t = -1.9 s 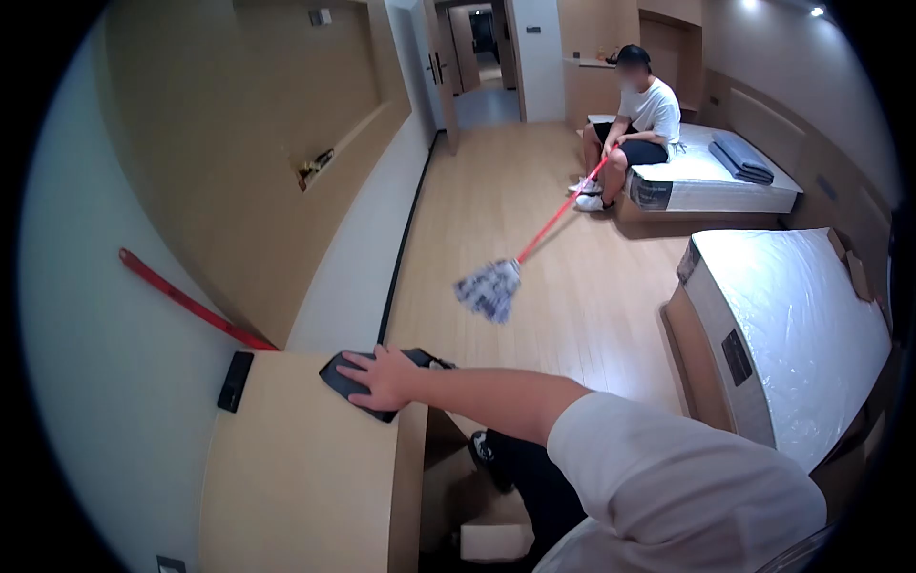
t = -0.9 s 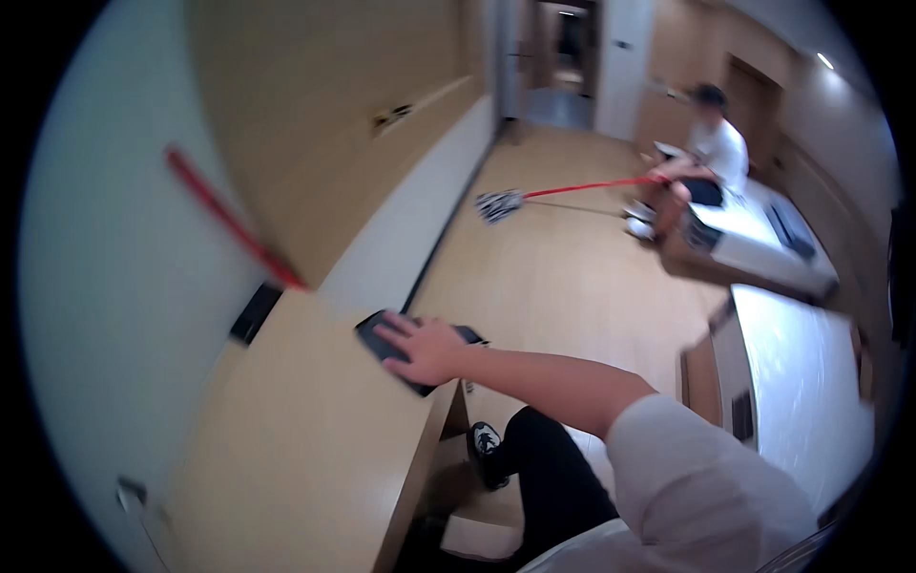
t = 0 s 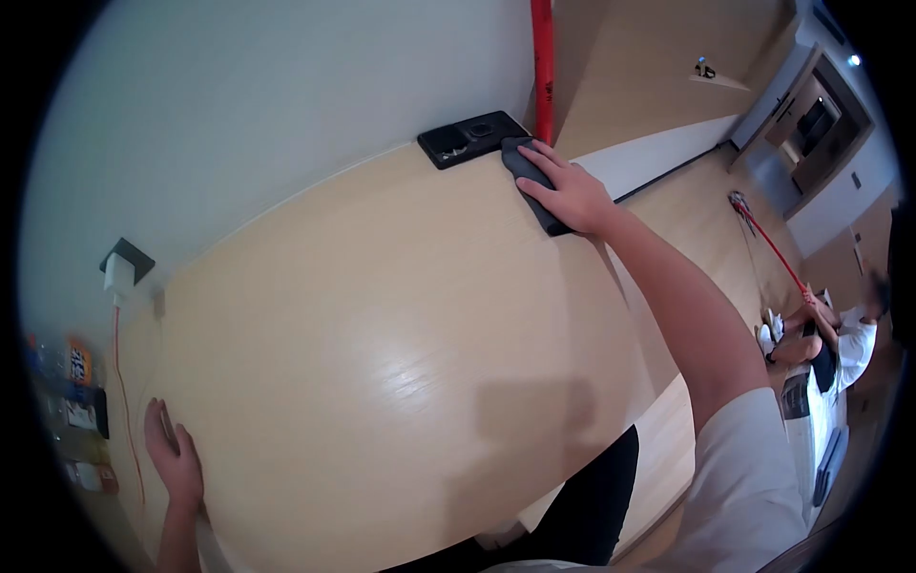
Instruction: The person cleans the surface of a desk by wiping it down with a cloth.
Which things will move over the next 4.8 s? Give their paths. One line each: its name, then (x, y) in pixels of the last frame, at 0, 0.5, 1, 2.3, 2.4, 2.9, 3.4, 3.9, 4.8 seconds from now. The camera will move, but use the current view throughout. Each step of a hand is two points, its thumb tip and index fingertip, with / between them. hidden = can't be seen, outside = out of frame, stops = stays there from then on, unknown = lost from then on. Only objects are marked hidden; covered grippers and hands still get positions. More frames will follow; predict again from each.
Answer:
dark gray cleaning cloth: (544, 185) (610, 281) (639, 323) (638, 325) (645, 334) (648, 340) (637, 330) (600, 278) (298, 410)
left hand: (175, 431)/(158, 404) (177, 422)/(160, 399) stops
right hand: (521, 184)/(526, 146) (593, 290)/(599, 237) (627, 335)/(636, 279) (621, 331)/(628, 279) (621, 344)/(629, 289) (629, 350)/(637, 296) (606, 335)/(620, 280) (561, 280)/(575, 229) (281, 464)/(248, 410)

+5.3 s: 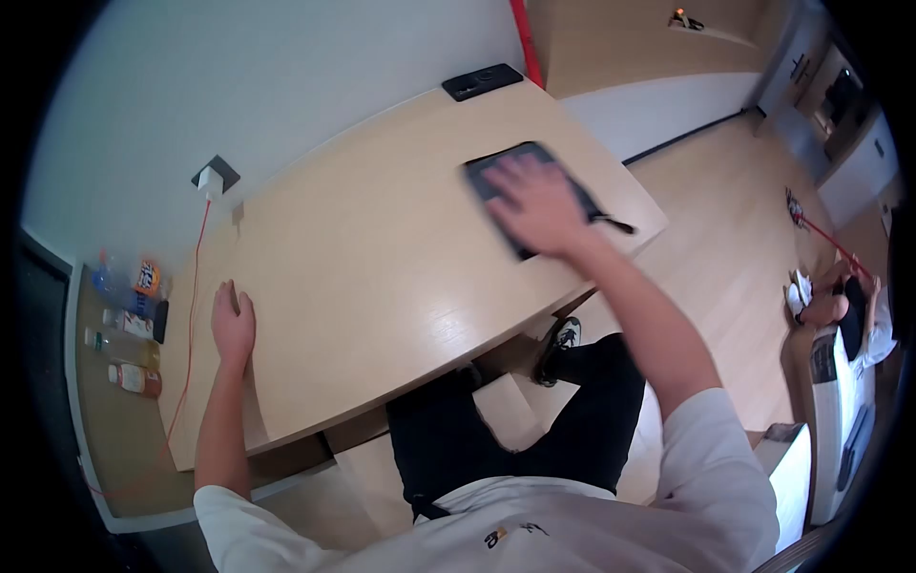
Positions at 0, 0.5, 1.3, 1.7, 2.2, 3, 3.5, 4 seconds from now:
dark gray cleaning cloth: (527, 199) (488, 125) (429, 276) (565, 141) (300, 325) (604, 205) (609, 203) (615, 202)
right hand: (494, 204)/(493, 171) (449, 126)/(462, 102) (397, 309)/(383, 267) (526, 137)/(538, 113) (275, 359)/(265, 321) (590, 199)/(598, 168) unknown

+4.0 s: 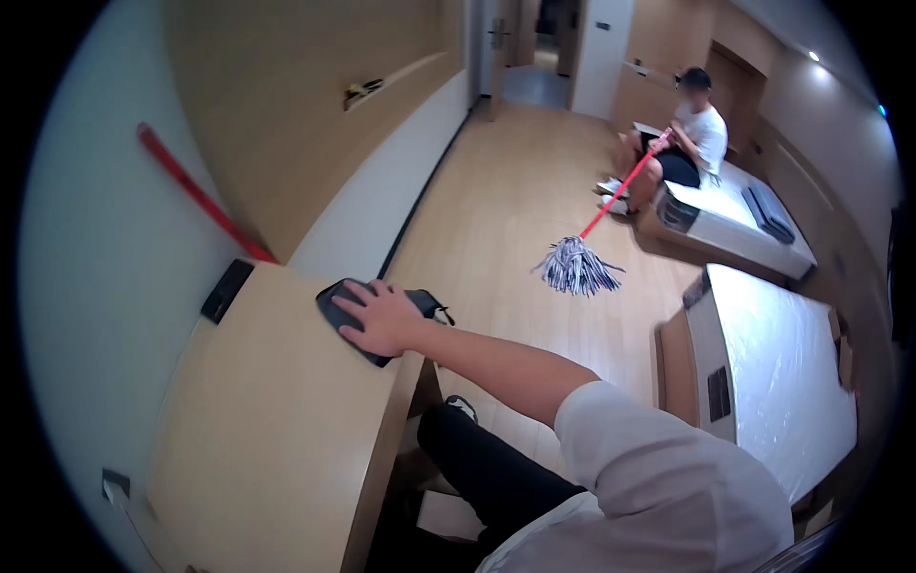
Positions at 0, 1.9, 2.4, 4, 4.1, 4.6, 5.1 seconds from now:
dark gray cleaning cloth: (369, 318) hidden (304, 300) (333, 344) (326, 341) (273, 312) (281, 315)

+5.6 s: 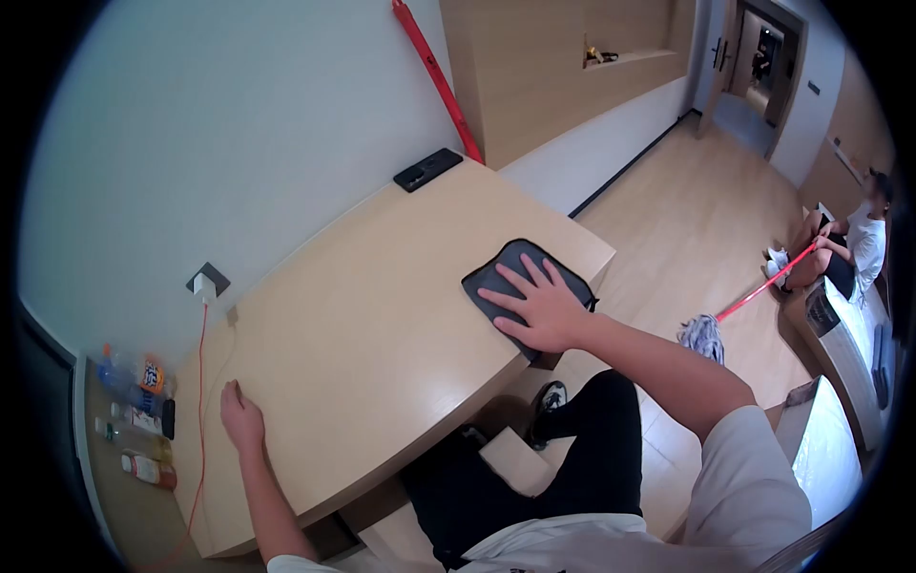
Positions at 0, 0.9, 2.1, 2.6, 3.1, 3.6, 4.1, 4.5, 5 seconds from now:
dark gray cleaning cloth: (527, 298) (440, 223) (478, 267) (436, 224) (459, 303) (411, 245) (383, 219) (423, 324) (489, 216)
left hand: (240, 399)/(233, 384) (246, 395)/(236, 386) (247, 380)/(239, 375) (243, 397)/(232, 385) (245, 392)/(235, 386) (245, 394)/(234, 386) (246, 396)/(234, 384) (246, 393)/(235, 385) (249, 388)/(235, 383)
right hand: (498, 326)/(484, 292) (409, 237)/(407, 216) (445, 283)/(437, 259) (403, 235)/(404, 211) (435, 318)/(447, 263) (388, 256)/(400, 219) (360, 229)/(377, 197) (406, 342)/(408, 290) (467, 221)/(484, 189)

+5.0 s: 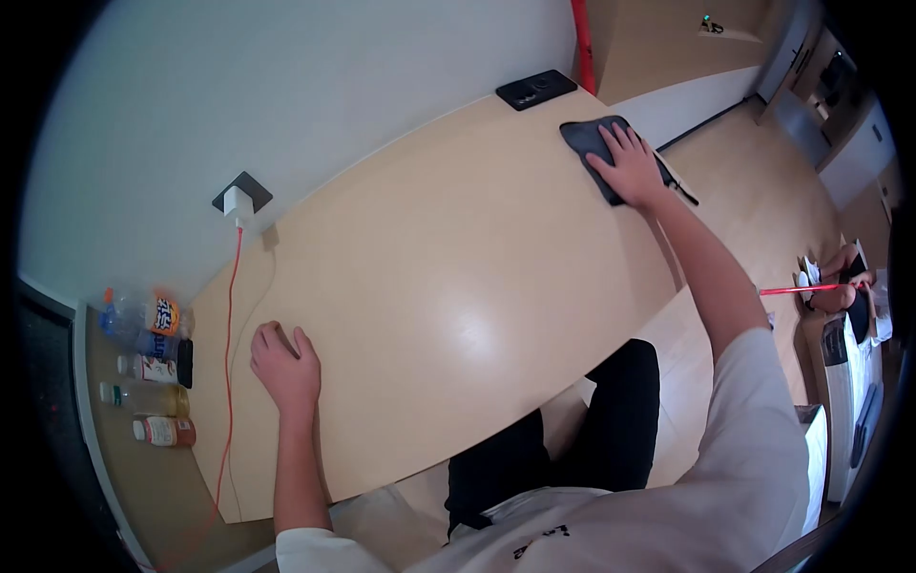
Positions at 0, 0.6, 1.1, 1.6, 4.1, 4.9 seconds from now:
dark gray cleaning cloth: (610, 159) (526, 161) (426, 280) (600, 143) hidden hidden
right hand: (588, 159)/(605, 127) (499, 181)/(501, 138) (403, 294)/(401, 249) (576, 140)/(592, 115) unknown

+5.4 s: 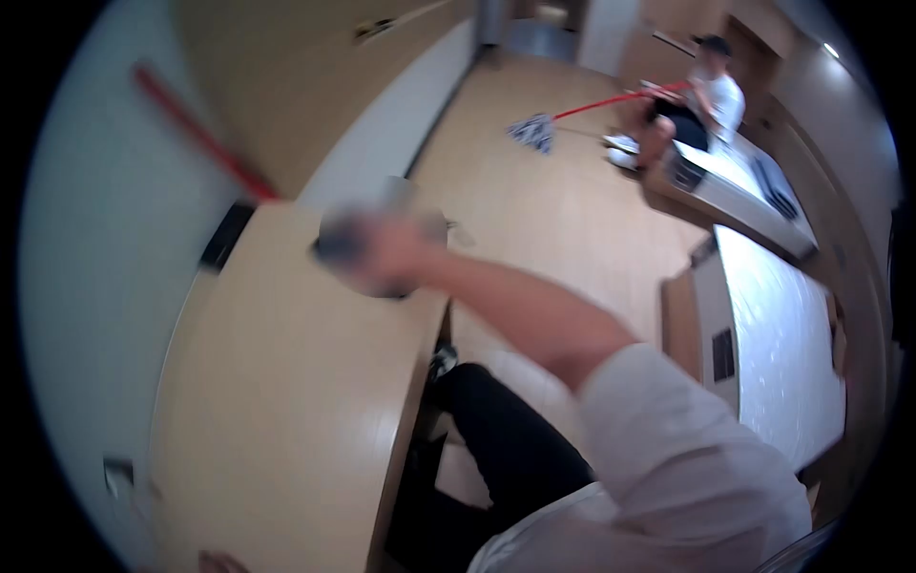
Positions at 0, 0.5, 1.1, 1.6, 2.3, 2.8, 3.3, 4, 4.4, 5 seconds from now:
dark gray cleaning cloth: hidden (407, 252) (269, 263) (252, 509) (225, 517) (278, 379) (308, 483) (337, 536) (334, 498) (333, 434)

